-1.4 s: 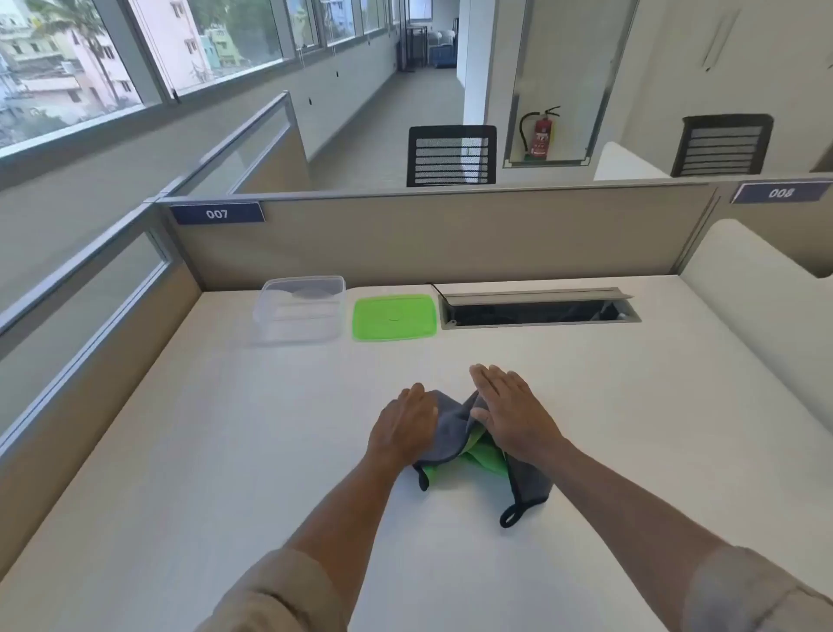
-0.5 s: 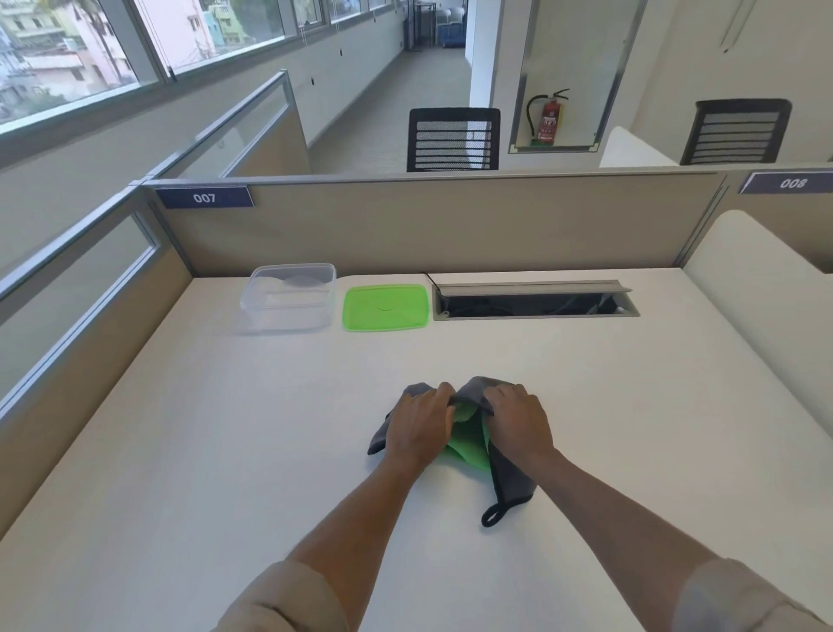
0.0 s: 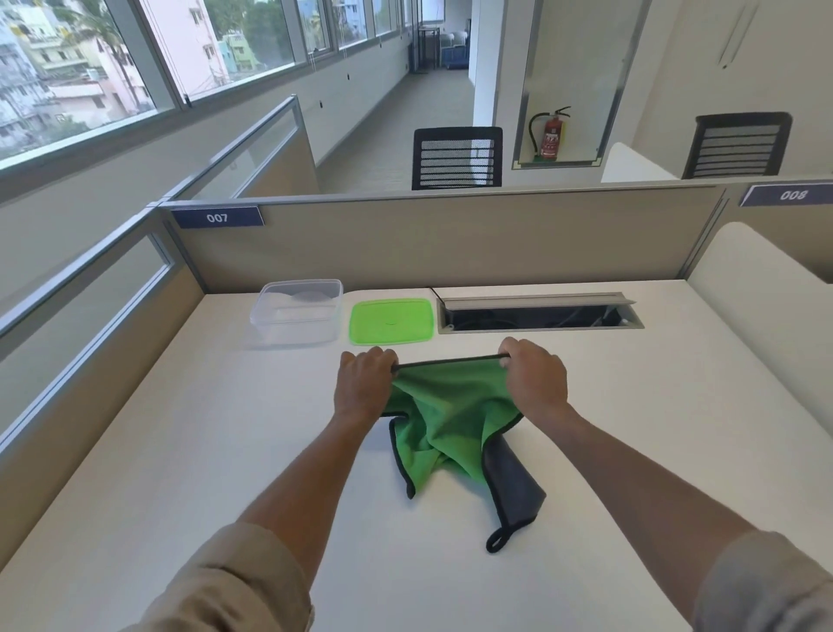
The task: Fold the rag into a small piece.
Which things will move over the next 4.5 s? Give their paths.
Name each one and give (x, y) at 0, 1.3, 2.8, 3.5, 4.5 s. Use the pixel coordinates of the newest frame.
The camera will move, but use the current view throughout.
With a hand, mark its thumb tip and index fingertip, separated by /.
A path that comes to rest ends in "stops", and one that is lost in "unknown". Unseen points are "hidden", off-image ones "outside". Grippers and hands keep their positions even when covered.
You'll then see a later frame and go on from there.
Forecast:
green and grey rag: (456, 424) (404, 352) (410, 426) stops
left hand: (384, 364)/(389, 370) (268, 341)/(273, 327) (316, 384)/(320, 384) (337, 396)/(323, 394) (332, 385)/(324, 380)
right hand: (517, 361)/(509, 364) (557, 334)/(552, 330) (507, 388)/(508, 391) (443, 416)/(444, 401) (324, 449)/(320, 437)

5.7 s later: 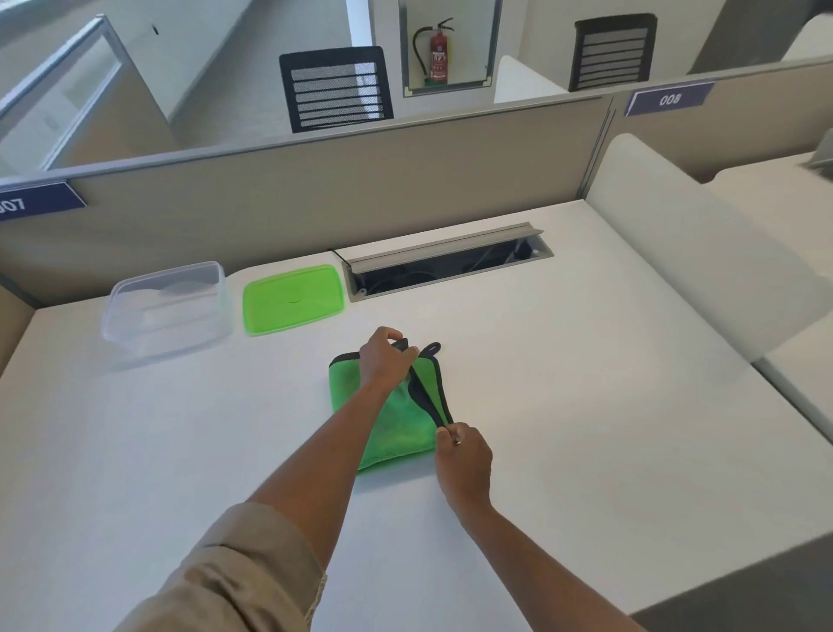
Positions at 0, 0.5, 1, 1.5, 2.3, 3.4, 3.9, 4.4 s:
green and grey rag: (393, 409) (395, 408) (399, 405) (394, 411) (392, 406) (385, 398) stops
left hand: (414, 350)/(402, 340) (430, 381)/(428, 360) (414, 416)/(396, 381) (399, 443)/(376, 403) (356, 461)/(362, 460) (342, 410)/(335, 416) (333, 375)/(326, 404) (338, 382)/(322, 399)
right hand: (446, 433)/(440, 438) (461, 446)/(466, 437) (439, 464)/(433, 429) (448, 489)/(436, 443) (447, 476)/(433, 439) (422, 390)/(434, 381) (421, 364)/(434, 360) (425, 370)/(441, 379)

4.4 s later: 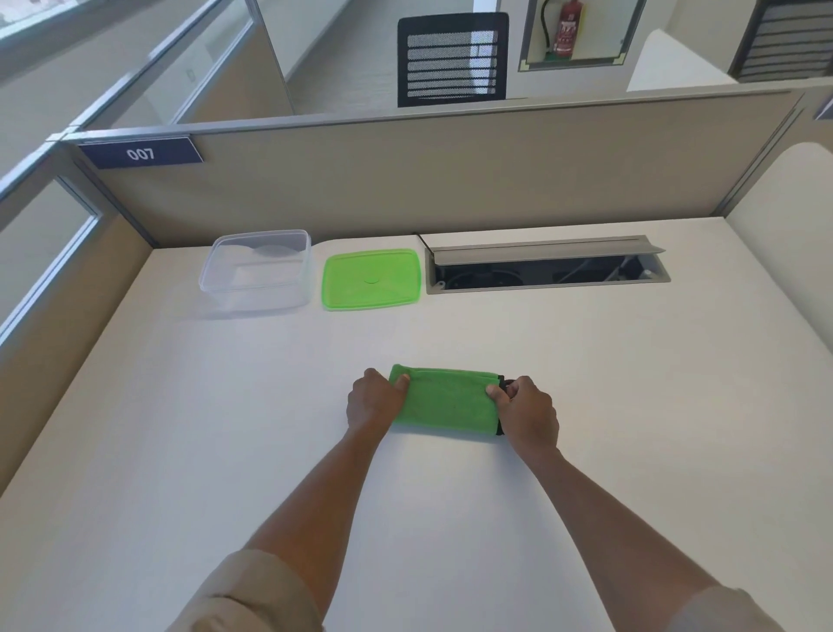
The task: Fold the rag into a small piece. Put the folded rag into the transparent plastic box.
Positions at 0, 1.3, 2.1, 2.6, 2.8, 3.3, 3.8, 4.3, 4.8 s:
green and grey rag: (448, 400) (432, 404) (368, 396) (279, 314) (251, 271) (239, 240) (258, 264) stops
left hand: (401, 377)/(382, 390) (380, 387)/(387, 396) (320, 384)/(313, 396) (232, 297)/(225, 309) (205, 256)/(199, 267) (201, 231)/(193, 247) (228, 254)/(213, 251) (235, 276)/(195, 229) (232, 268)/(193, 217)
right hand: (494, 386)/(510, 400) (483, 389)/(496, 409) (414, 386)/(429, 371) (323, 301)/(333, 291) (294, 257)/(302, 251) (281, 232)/(291, 229) (293, 250)/(296, 241) (307, 258)/(302, 248) (293, 252)/(293, 241)

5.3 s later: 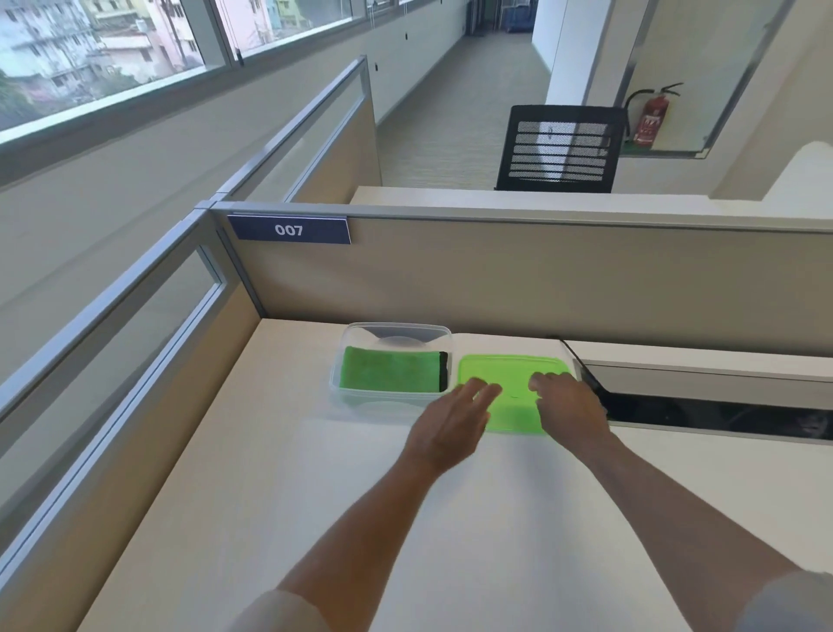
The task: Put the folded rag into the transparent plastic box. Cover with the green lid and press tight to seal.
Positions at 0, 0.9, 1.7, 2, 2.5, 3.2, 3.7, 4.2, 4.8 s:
green plastic lid: (514, 392) (518, 396) (530, 364) (470, 350) (401, 352) (397, 359) stops
left hand: (482, 415)/(496, 389) (468, 432)/(482, 425) (468, 382)/(461, 346) (416, 373)/(394, 328) (355, 357)/(329, 330) (358, 356)/(333, 336) (352, 355)/(341, 325) (352, 356)/(338, 323) (359, 352)/(339, 322)
right hand: (553, 401)/(539, 389) (599, 441)/(583, 418) (609, 381)/(607, 379) (544, 370)/(547, 364) (450, 361)/(460, 346) (438, 362)/(452, 350) (441, 362)/(453, 331) stops

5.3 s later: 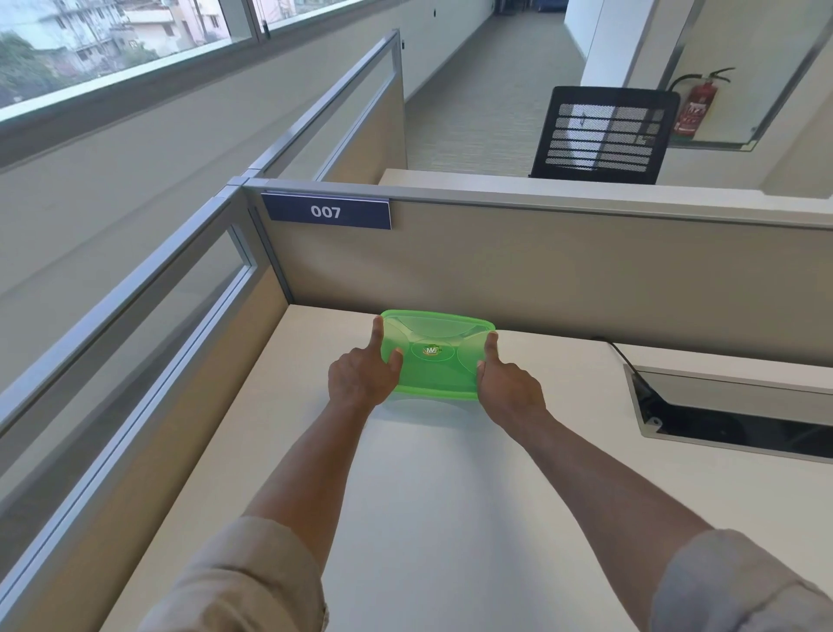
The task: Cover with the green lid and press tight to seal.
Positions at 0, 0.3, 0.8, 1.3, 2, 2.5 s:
left hand: (395, 346)/(375, 313) (388, 347)/(373, 313) (397, 341)/(378, 306) (399, 341)/(379, 308) (430, 347)/(418, 317) (433, 353)/(422, 323)
right hand: (487, 363)/(499, 333) (488, 363)/(500, 332) (487, 363)/(499, 332) (486, 360)/(497, 330) (460, 352)/(478, 323) (448, 357)/(459, 330)

